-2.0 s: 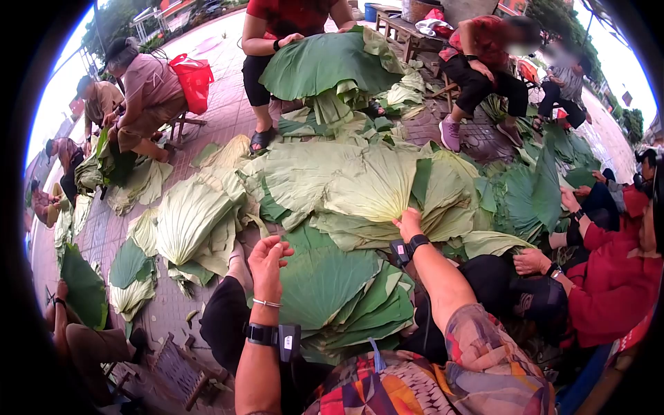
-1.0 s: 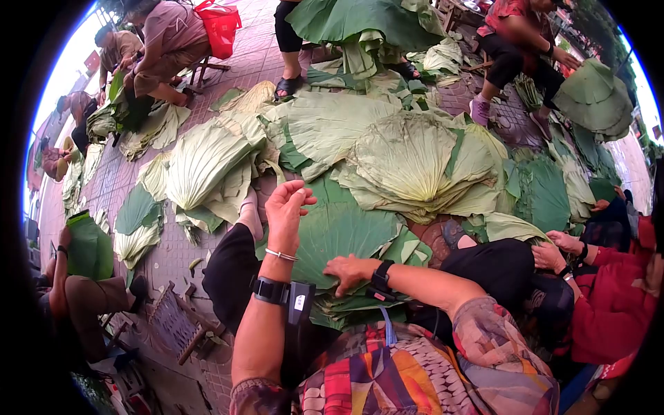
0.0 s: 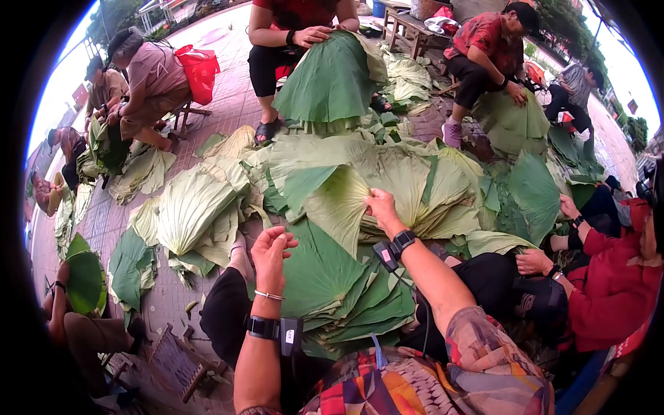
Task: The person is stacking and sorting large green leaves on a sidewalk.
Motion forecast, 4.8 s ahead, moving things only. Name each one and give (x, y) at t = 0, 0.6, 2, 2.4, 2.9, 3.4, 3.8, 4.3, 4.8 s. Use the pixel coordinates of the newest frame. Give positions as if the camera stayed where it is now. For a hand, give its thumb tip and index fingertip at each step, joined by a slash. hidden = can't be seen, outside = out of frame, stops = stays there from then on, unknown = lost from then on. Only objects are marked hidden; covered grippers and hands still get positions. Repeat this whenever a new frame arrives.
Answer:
green lotus leaf with grayish underside: (332, 199) (382, 187) (380, 194) (380, 194) (380, 194) (380, 194) (380, 194) hidden hidden
broad green lotus leaf: (316, 272) (316, 272) (316, 272) (316, 272) (317, 264) (315, 260) (311, 183) (397, 159) (394, 180)
right hand: (363, 194)/(362, 191) (406, 187)/(408, 187) (363, 236)/(362, 224) (343, 296)/(331, 282) (343, 291)/(329, 280) (324, 277)/(322, 274) (358, 185)/(356, 184) (422, 180)/(419, 180) (349, 233)/(350, 225)

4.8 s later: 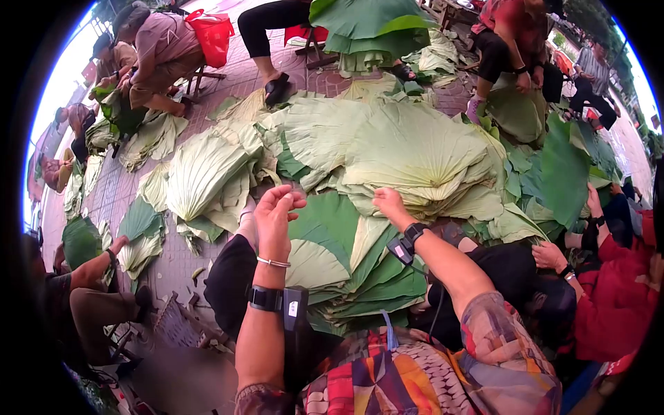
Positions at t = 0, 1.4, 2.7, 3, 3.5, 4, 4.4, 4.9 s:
creased lotus leaf with folded edge: (316, 261) (301, 239) (354, 277) (358, 278) (324, 247) (336, 243) (339, 246) (345, 271)
left hand: (289, 192)/(290, 186) (266, 204)/(268, 196) (319, 237)/(319, 229) (318, 240)/(316, 232) (297, 225)/(299, 214) (301, 225)/(306, 224) (312, 231)/(310, 223) (320, 235)/(316, 226)
right hand: (365, 204)/(367, 194) (321, 205)/(324, 203) (348, 228)/(321, 210) (354, 230)/(344, 227) (353, 220)/(340, 207) (355, 217)/(347, 209) (354, 231)/(350, 227) (356, 227)/(348, 219)

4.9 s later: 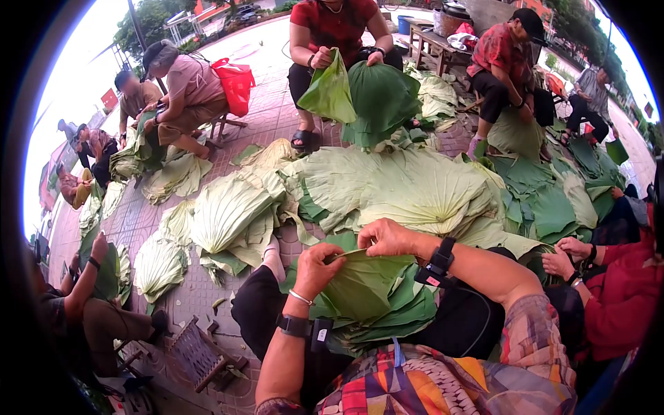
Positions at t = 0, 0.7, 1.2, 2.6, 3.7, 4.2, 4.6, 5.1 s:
creased lotus leaf with folded edge: (363, 282) (364, 287) (357, 268) (344, 265) (360, 275) (365, 287) (365, 267) (373, 274)
left hand: (342, 257)/(338, 250) (346, 259)/(343, 255) (337, 251)/(333, 249) (322, 240)/(318, 240) (344, 252)/(341, 249) (363, 261)/(361, 257) (345, 256)/(344, 250) (361, 260)/(364, 252)
right hand: (371, 250)/(364, 245) (355, 258)/(355, 255) (376, 199)/(377, 198) (499, 309)/(501, 306) (484, 253)/(484, 243) (364, 266)/(360, 255) (383, 251)/(382, 248) (372, 260)/(367, 248)

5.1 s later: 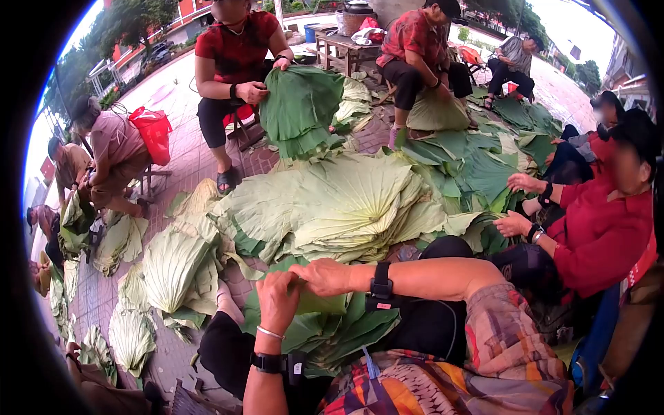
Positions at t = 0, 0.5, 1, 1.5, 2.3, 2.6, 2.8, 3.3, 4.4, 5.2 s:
creased lotus leaf with folded edge: (316, 296) (290, 156) (339, 199) (333, 197) (336, 198) (338, 196) (355, 191) (346, 195) stops
round green lotus leaf: (290, 327) (290, 327) (290, 327) (290, 327) (290, 327) (290, 327) (290, 327) (290, 327) (238, 323) (221, 310)
left hand: (297, 286)/(296, 278) (289, 279)/(283, 270) unknown
right hand: (308, 284)/(299, 274) (341, 158)/(340, 152) (370, 212)/(369, 218) (368, 199)/(372, 200) (351, 214)/(349, 208) (365, 204)/(365, 192) (381, 203)/(391, 193) (377, 201)/(381, 192) (330, 319)/(327, 319) (311, 317)/(307, 314)

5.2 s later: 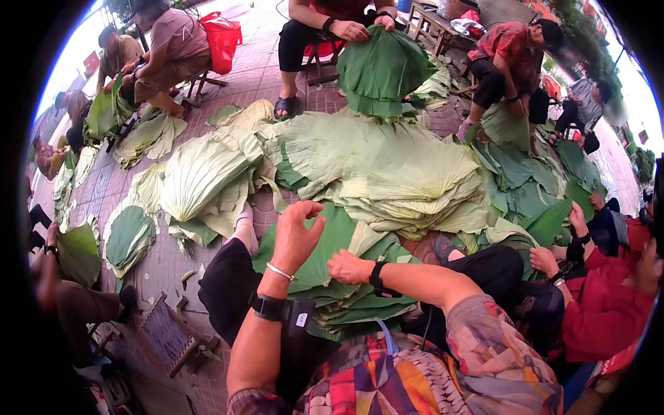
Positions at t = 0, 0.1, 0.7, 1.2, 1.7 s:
round green lotus leaf: (322, 244) (324, 241) (319, 208) (424, 152) (412, 172)
right hand: (336, 272)/(332, 268) (335, 275)/(333, 272) (346, 191)/(339, 183) (438, 189)/(438, 190) (427, 205)/(426, 205)

